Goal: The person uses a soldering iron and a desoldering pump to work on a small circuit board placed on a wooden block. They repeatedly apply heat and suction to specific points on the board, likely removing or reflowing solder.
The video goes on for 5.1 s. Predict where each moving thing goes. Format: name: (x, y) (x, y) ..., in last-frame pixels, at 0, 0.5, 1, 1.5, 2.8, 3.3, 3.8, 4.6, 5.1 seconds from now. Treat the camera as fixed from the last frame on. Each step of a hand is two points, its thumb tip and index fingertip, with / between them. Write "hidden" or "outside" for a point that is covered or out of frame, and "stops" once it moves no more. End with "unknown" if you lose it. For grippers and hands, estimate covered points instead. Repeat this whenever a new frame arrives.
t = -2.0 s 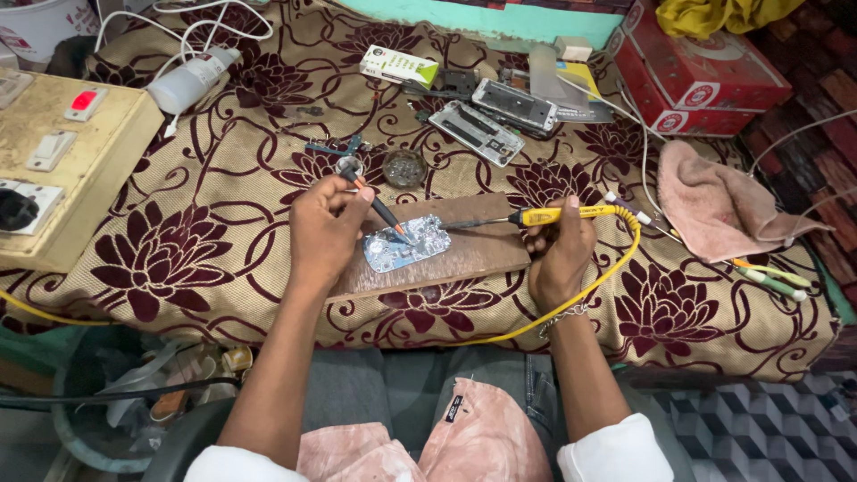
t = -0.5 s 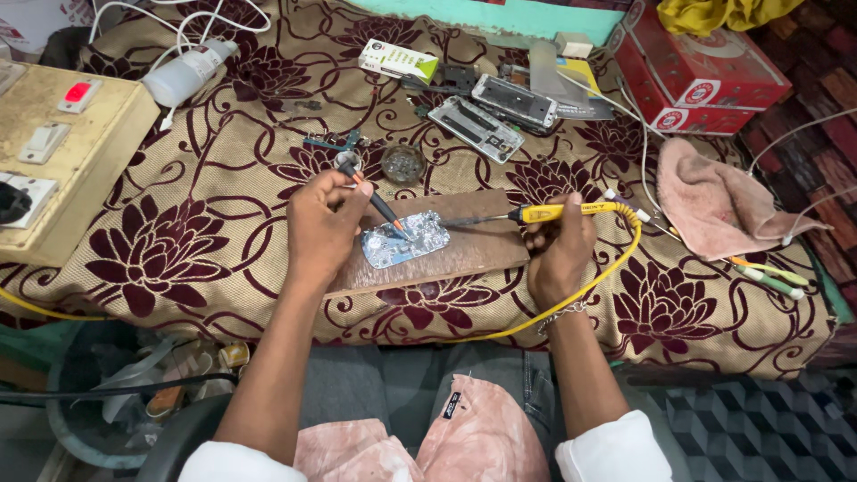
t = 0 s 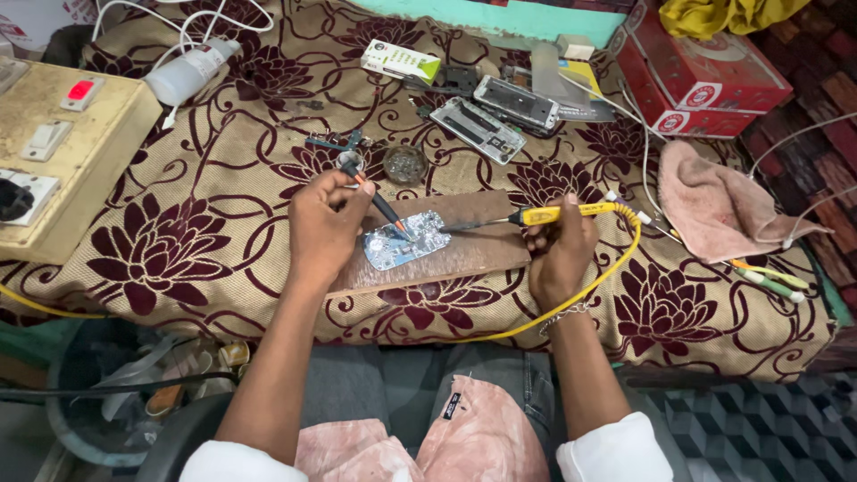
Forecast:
yellow soldering iron: (536, 216) (540, 229) (538, 218) (541, 223) (537, 221) (534, 219) (530, 218) (513, 208) (522, 212)
small blue circuit board: (407, 240) (406, 238) (406, 237) (406, 237) (406, 237) (405, 237) (404, 239) (433, 239) (433, 239)
left hand: (370, 191)/(366, 195) (370, 187)/(366, 190) (367, 190)/(362, 195) (358, 181)/(358, 185) (362, 182)/(356, 181) (366, 185)/(357, 181) (370, 187)/(360, 186) (374, 190)/(364, 189) (362, 198)/(356, 185)
right hand: (569, 194)/(549, 211) (575, 213)/(565, 215) (580, 196)/(556, 211) (583, 200)/(556, 206) (577, 197)/(568, 192) (572, 196)/(563, 194) (569, 196)/(557, 198) (550, 200)/(538, 200) (571, 198)/(545, 202)

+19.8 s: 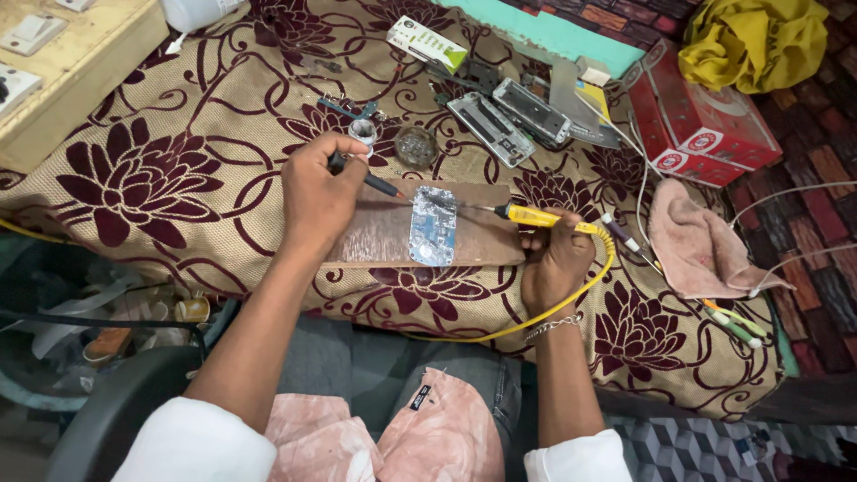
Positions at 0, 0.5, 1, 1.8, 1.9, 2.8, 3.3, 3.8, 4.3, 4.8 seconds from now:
yellow soldering iron: (524, 216) (524, 217) (525, 218) (521, 220) (522, 217) (527, 222) (529, 227) (543, 226) (535, 229) (532, 216)
left hand: (362, 161)/(366, 154) (362, 159)/(364, 152) (362, 161)/(364, 154) (361, 161)/(363, 154) (361, 161)/(363, 155) (363, 163)/(366, 156) (362, 163)/(365, 157) (356, 163)/(361, 152) (363, 177)/(367, 156) (375, 177)/(375, 164)
right hand: (577, 218)/(545, 216) (576, 215)/(545, 214) (582, 217)/(546, 216) (575, 215)/(543, 215) (576, 216)/(544, 215) (582, 215)/(547, 222) (580, 209)/(551, 229) (599, 213)/(570, 227) (581, 211)/(560, 230) (583, 213)/(554, 219)

